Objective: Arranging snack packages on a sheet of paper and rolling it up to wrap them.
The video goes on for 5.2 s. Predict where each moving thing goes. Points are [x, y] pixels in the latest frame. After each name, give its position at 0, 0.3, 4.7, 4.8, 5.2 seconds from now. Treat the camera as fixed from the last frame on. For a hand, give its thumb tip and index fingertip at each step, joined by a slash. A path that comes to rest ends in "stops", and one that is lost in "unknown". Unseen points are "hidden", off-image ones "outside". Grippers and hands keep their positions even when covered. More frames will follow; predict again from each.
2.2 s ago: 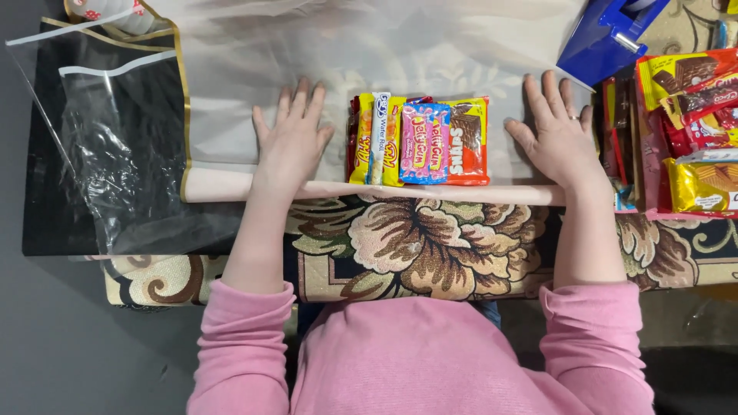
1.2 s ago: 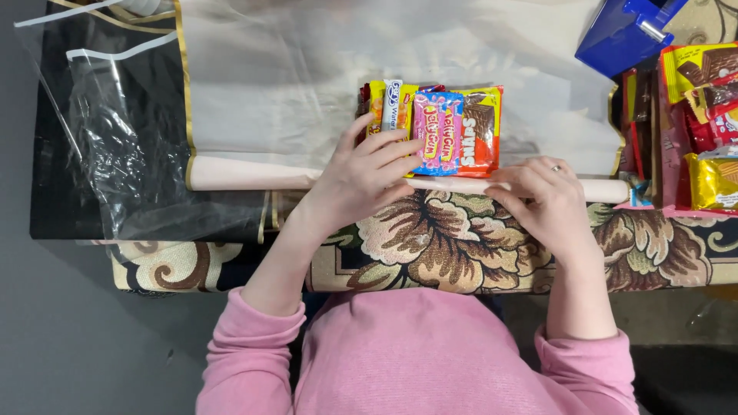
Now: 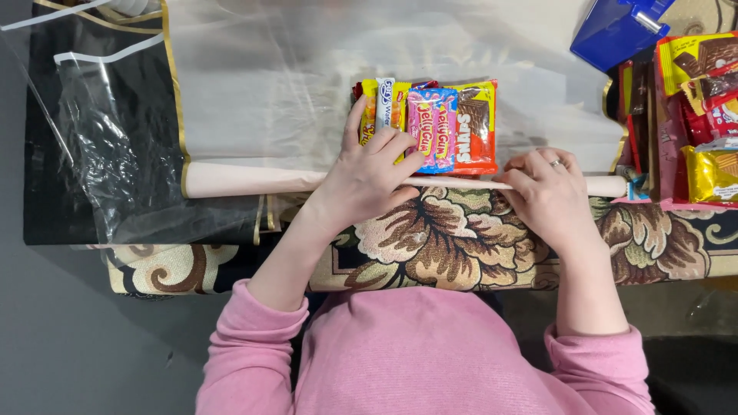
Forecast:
translucent gold-edged wrapping sheet: [394, 83] [395, 83] hidden [409, 77] [404, 77]
left hand: [413, 178]/[415, 160] [432, 192]/[420, 156] unknown
right hand: [502, 182]/[503, 180] [524, 157]/[511, 145] unknown

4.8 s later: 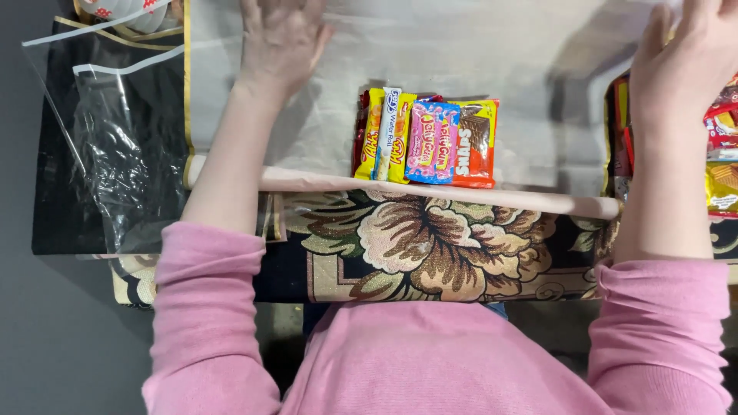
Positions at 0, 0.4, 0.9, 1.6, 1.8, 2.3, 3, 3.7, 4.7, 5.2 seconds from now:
right hand: [663, 6]/outside [512, 121]/[508, 93] [486, 200]/[494, 182] [491, 189]/[489, 182] [487, 189]/[488, 176] [489, 181]/[489, 175] [493, 181]/[492, 171] [453, 187]/[454, 172] [445, 176]/[444, 164] [697, 14]/[686, 31]

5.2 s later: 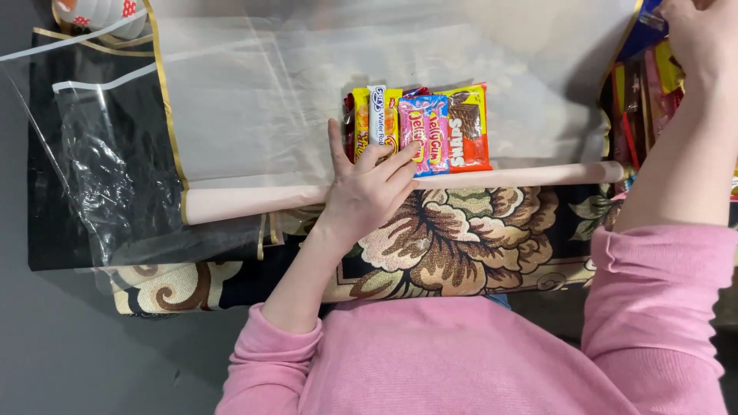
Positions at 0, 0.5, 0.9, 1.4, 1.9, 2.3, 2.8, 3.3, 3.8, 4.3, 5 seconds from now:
piece of clear tape: hidden hidden hidden hidden hidden hidden hidden [706, 38] [684, 51] [665, 53] [649, 51]
right hand: outside/[684, 7] outside outside outside outside outside outside [680, 35]/[702, 32] [661, 42]/[680, 48] [644, 53]/[666, 53] [641, 66]/[658, 54]

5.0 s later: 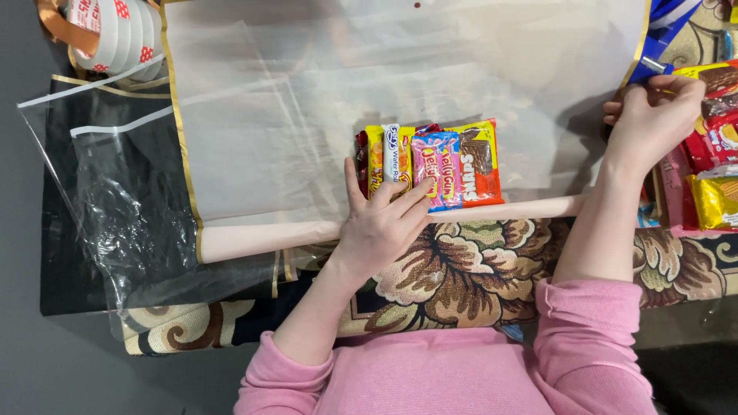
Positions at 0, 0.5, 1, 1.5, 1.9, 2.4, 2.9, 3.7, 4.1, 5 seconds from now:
translucent gold-edged wrapping sheet: [401, 118] [399, 119] [401, 128] stops
piece of clear tape: [648, 85] [654, 96] [463, 220] [449, 221] [447, 217] [444, 217] [443, 216] [441, 214] [441, 213] hidden
left hand: [431, 212]/[428, 203] [432, 211]/[427, 205] [434, 211]/[428, 202] [441, 217]/[438, 212] [438, 200]/[427, 205] [443, 194]/[427, 198] [442, 193]/[428, 201] [431, 182]/[426, 192] [432, 178]/[428, 182] [465, 204]/[475, 191]
right hand: [641, 98]/[658, 89] [652, 100]/[665, 100] [477, 223]/[493, 164] [458, 231]/[462, 179] [460, 228]/[461, 211] [452, 221]/[458, 224] [439, 225]/[450, 209] [436, 218]/[444, 218] [435, 217]/[445, 220] [495, 205]/[503, 204]

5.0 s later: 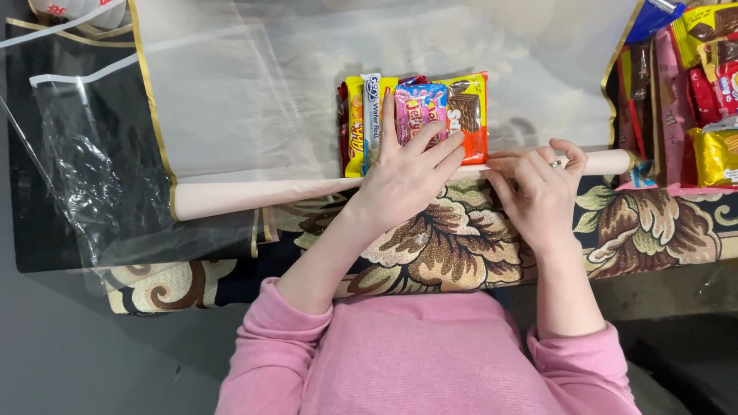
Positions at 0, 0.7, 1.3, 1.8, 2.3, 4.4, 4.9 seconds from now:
left hand: [451, 164]/[462, 149] [456, 172]/[451, 156] [462, 170]/[447, 162] [460, 172]/[446, 159] [432, 169]/[426, 162] [472, 168]/[466, 155] [468, 170]/[463, 157]
right hand: [483, 165]/[490, 164] [495, 175]/[508, 172] [493, 169]/[503, 169] [482, 175]/[500, 156] [488, 164]/[494, 159] unknown

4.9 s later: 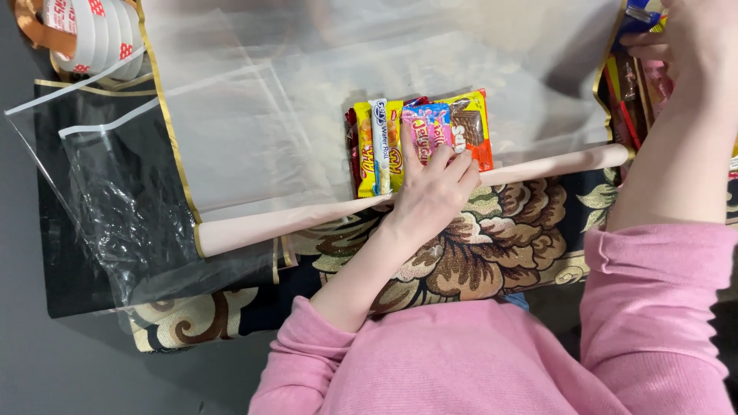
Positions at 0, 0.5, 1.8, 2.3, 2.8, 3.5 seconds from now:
piece of clear tape: hidden [649, 32] [487, 163] [483, 162] [484, 166] [490, 173]
left hand: [479, 179]/[473, 166] [469, 164]/[474, 162] stops
right hand: outside [651, 39]/[645, 37] [490, 169]/[490, 163] [489, 168]/[490, 163] [481, 177]/[485, 166] [506, 159]/[500, 154]

